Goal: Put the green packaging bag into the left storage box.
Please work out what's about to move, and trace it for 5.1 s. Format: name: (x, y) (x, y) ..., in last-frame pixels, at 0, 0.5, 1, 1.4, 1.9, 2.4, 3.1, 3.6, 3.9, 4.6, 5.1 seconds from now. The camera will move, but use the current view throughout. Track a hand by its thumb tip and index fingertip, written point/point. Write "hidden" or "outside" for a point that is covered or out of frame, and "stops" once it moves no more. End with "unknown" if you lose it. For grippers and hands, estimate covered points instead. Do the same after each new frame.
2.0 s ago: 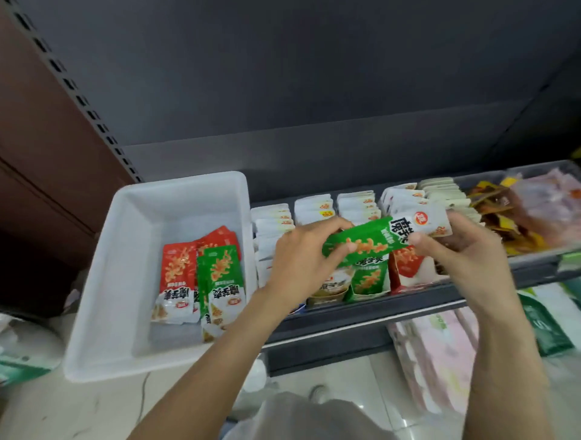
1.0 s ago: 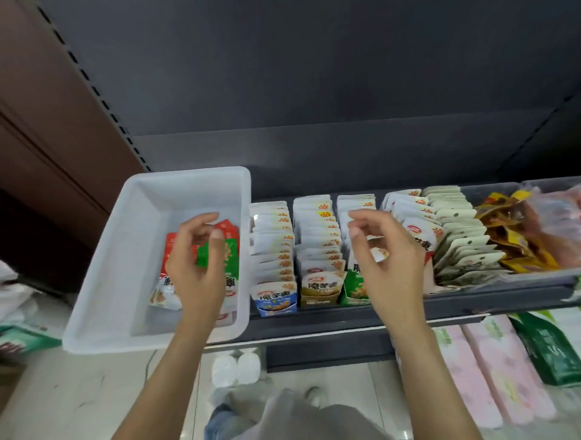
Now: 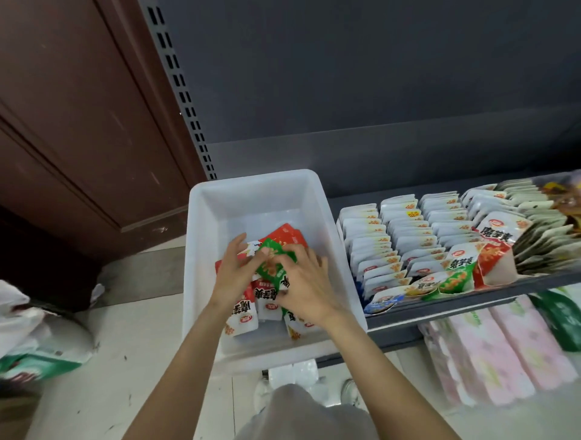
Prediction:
green and white snack packet: (275, 263) (335, 231) (550, 270) (459, 272) (462, 273) (471, 272) (471, 272) (471, 272) (471, 272) hidden hidden
green and white snack packet: hidden (301, 285) (301, 285) (301, 285) (301, 285) (301, 285) (274, 256) (311, 234) (463, 239) (472, 270) (474, 269)
left hand: (266, 249)/(249, 231) (308, 233)/(303, 219) (468, 268)/(466, 248) (465, 262)/(459, 241) (474, 259)/(463, 239) (256, 261)/(252, 249) (259, 248)/(255, 250) (288, 247)/(282, 228) (399, 259)/(410, 244) (432, 272)/(433, 256) (440, 268)/(436, 252)
right hand: (278, 291)/(271, 253) (371, 242)/(392, 196) outside (479, 249)/(480, 245) (476, 255)/(496, 236) (318, 272)/(310, 256) (289, 264)/(287, 255) (368, 214)/(377, 185) (504, 227)/(508, 214) (495, 255)/(496, 248) (517, 258)/(528, 241)

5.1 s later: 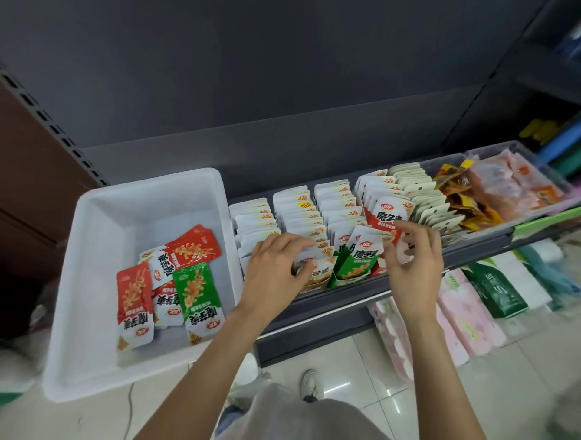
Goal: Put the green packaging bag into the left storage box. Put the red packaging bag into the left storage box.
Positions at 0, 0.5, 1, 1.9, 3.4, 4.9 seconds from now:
green and white snack packet: (199, 302) (199, 302) (196, 303) (182, 233) (353, 267) (360, 267)
red and white snack packet: (134, 306) (134, 306) (134, 306) (134, 306) (134, 306) (165, 291)
left hand: (314, 257)/(313, 242) (139, 276)/(133, 264) (161, 287)/(158, 272) (169, 231)/(172, 221) (346, 243)/(342, 232) (175, 288)/(148, 257)
right hand: (388, 241)/(396, 223) (156, 285)/(154, 271) (184, 301)/(188, 261) (219, 228)/(226, 198) (366, 258)/(373, 243) (184, 267)/(198, 242)

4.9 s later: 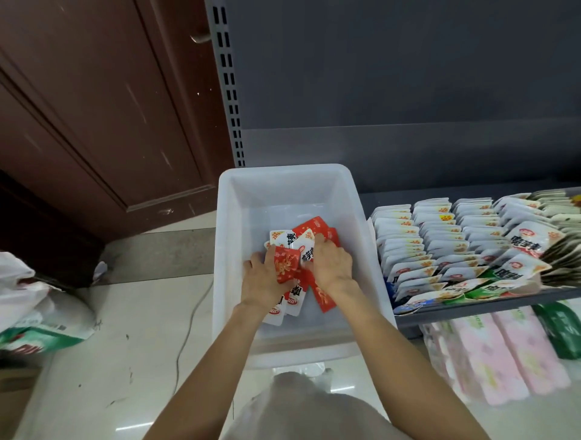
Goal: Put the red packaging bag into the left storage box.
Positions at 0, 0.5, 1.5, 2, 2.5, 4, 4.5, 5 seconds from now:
red and white snack packet: (310, 241) (393, 233) (561, 253) (538, 249) (538, 249) hidden hidden hidden
red and white snack packet: (282, 277) (312, 280) (421, 294) (421, 294) (297, 279) (539, 250) (573, 252) (552, 249)
left hand: (294, 276)/(269, 241) (358, 242)/(363, 223) (542, 269)/(531, 247) (542, 255)/(526, 244) (290, 268)/(262, 249) (495, 242)/(490, 229) (557, 245)/(558, 224) (541, 233)/(537, 222)
right hand: (306, 257)/(320, 235) (415, 225)/(422, 210) (572, 230)/(570, 219) outside/(576, 210) (328, 245)/(313, 244) (569, 259)/(574, 244) outside outside/(578, 206)

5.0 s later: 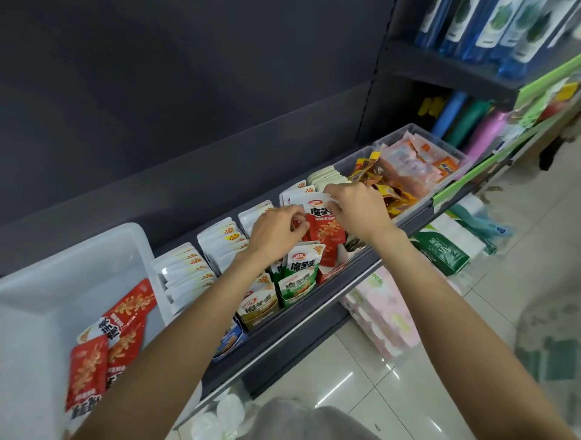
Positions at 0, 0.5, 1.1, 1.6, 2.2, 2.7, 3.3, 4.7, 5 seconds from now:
red and white snack packet: (87, 379) (87, 379) (87, 379) (92, 372) (49, 394) (104, 370) (359, 236) (320, 241) (320, 241)
left hand: (307, 219)/(307, 208) (269, 215)/(273, 208) (82, 378)/(34, 356) (111, 406)/(75, 372) (32, 431)/outside (96, 324)/(83, 318) (297, 270)/(297, 235) (114, 363)/(104, 334) (130, 381)/(103, 339)
right hand: (326, 195)/(322, 184) (337, 203)/(328, 196) (98, 360)/(84, 352) (115, 363)/(107, 342) (91, 344)/(80, 322) (120, 335)/(125, 277) (388, 221)/(386, 226) (121, 352)/(112, 336) (146, 361)/(132, 327)

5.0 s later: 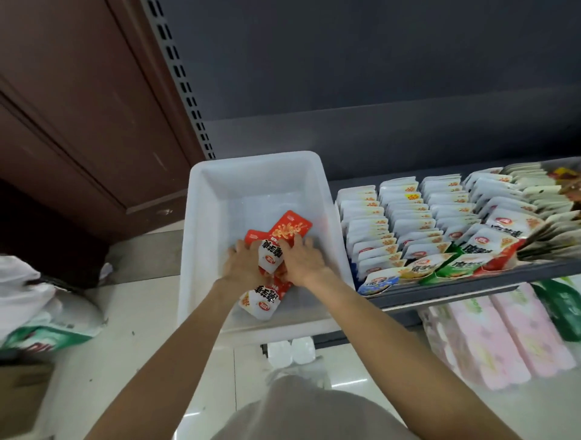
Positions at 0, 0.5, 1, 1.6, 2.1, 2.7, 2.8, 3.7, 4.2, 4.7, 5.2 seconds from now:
red and white snack packet: (282, 239) (284, 242) (303, 214) outside (513, 241) (508, 234) (508, 234) (508, 234) (508, 234) (508, 234) hidden
red and white snack packet: (270, 293) (270, 293) (270, 293) (270, 293) (270, 293) (270, 293) (270, 293) (280, 236) (344, 248) outside (507, 248)
left hand: (273, 280)/(259, 239) (263, 258)/(261, 246) (303, 198)/(293, 165) (525, 262)/(529, 250) (488, 245)/(500, 215) (405, 210)/(405, 209) (336, 215)/(340, 212) (260, 235)/(242, 222) (319, 256)/(325, 240) (493, 250)/(494, 211) (484, 253)/(500, 217)
right hand: (287, 271)/(282, 240) (280, 260)/(279, 231) (322, 207)/(325, 211) outside (528, 237)/(530, 238) (498, 245)/(490, 233) (421, 244)/(411, 235) (282, 240)/(283, 240) (363, 239)/(380, 212) outside (526, 230)/(528, 227)

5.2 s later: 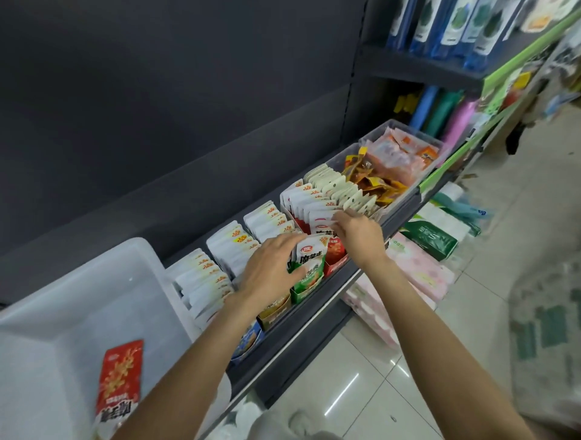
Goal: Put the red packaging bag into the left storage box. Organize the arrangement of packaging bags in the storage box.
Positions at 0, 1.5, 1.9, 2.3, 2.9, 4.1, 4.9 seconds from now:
red and white snack packet: (333, 241) (303, 254) (303, 254) hidden hidden hidden hidden
red and white snack packet: (119, 387) (133, 396) (108, 358) (236, 299) (340, 238) (332, 240) (332, 240)
left hand: (309, 262)/(306, 227) (116, 416)/(105, 380) (71, 371)/(56, 339) (230, 300)/(224, 294) (306, 263)/(308, 247) (303, 259)/(293, 247) (282, 200)/(283, 191)
right hand: (335, 223)/(337, 219) (147, 386)/(142, 352) (116, 358)/(113, 349) (237, 291)/(244, 256) (351, 222)/(352, 221) (347, 242)/(343, 233) (343, 182)/(334, 180)

